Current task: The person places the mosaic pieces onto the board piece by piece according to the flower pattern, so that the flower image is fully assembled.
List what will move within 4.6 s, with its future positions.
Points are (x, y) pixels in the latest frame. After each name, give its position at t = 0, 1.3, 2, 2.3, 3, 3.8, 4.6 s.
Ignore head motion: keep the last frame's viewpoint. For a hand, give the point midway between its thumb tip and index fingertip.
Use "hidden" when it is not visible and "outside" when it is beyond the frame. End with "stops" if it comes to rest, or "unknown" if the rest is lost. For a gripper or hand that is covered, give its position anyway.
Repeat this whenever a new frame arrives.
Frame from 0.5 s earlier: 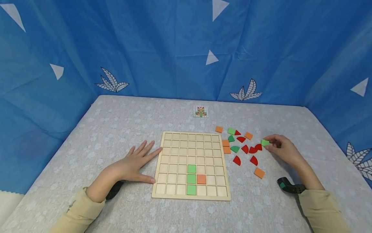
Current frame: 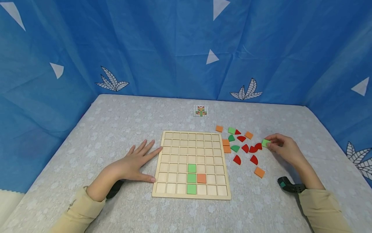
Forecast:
light green square tile: (266, 143) (221, 152) (212, 164) (211, 167) stops
right hand: (268, 142) (225, 151) (214, 163) (214, 165) (212, 166) (242, 151) (256, 161)

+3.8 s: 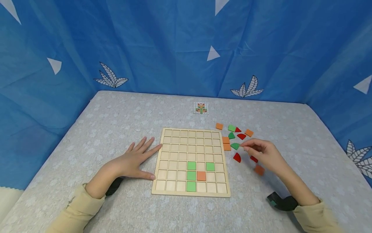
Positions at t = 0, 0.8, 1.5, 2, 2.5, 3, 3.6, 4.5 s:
red quarter-circle tile: (254, 159) (254, 159) (256, 158) (258, 157) (248, 152) (223, 162) (213, 172) (210, 175)
right hand: (243, 149) (256, 159) (257, 161) (259, 158) (251, 151) (227, 162) (216, 171) (214, 175)

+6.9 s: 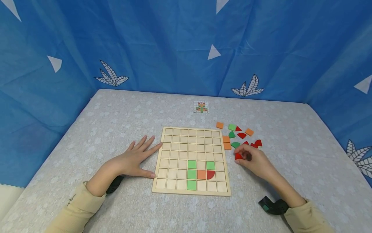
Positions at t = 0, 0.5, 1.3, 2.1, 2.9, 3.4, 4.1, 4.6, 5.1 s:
red quarter-circle tile: (238, 156) (234, 155) (206, 157) (201, 163) (201, 166) stops
right hand: (236, 159) (234, 155) (209, 156) (202, 160) (201, 167) (201, 164) (232, 138) (237, 143) (238, 144)

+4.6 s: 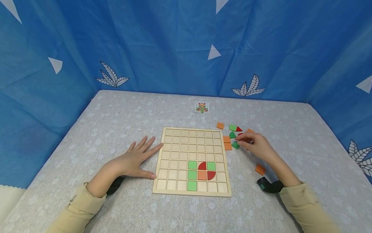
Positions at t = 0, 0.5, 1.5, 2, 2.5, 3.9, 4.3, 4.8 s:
red quarter-circle tile: hidden hidden (249, 146) (250, 147) (246, 144) (186, 161) (183, 164) (182, 165)
right hand: (238, 143) (239, 144) (248, 148) (250, 148) (247, 143) (183, 159) (181, 163) (179, 166)

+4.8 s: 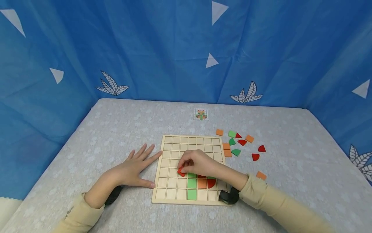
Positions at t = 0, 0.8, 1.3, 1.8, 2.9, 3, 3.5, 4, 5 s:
light green square tile: (232, 134) (232, 134) (232, 134) (232, 134) (231, 133) (231, 133) (223, 131) (197, 140) (173, 167)
right hand: (179, 172) (179, 174) (184, 160) (216, 145) (232, 133) (232, 133) (226, 129) (200, 138) (173, 165)

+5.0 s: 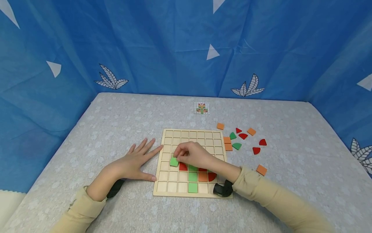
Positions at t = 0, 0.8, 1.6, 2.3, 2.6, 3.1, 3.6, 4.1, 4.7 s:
orange square tile: (228, 147) (228, 147) (228, 147) (228, 147) (228, 147) (228, 147) (229, 146) (220, 142) (189, 161)
right hand: (174, 160) (174, 165) (181, 155) (220, 142) (227, 142) (228, 148) (231, 146) (223, 141) (192, 160)

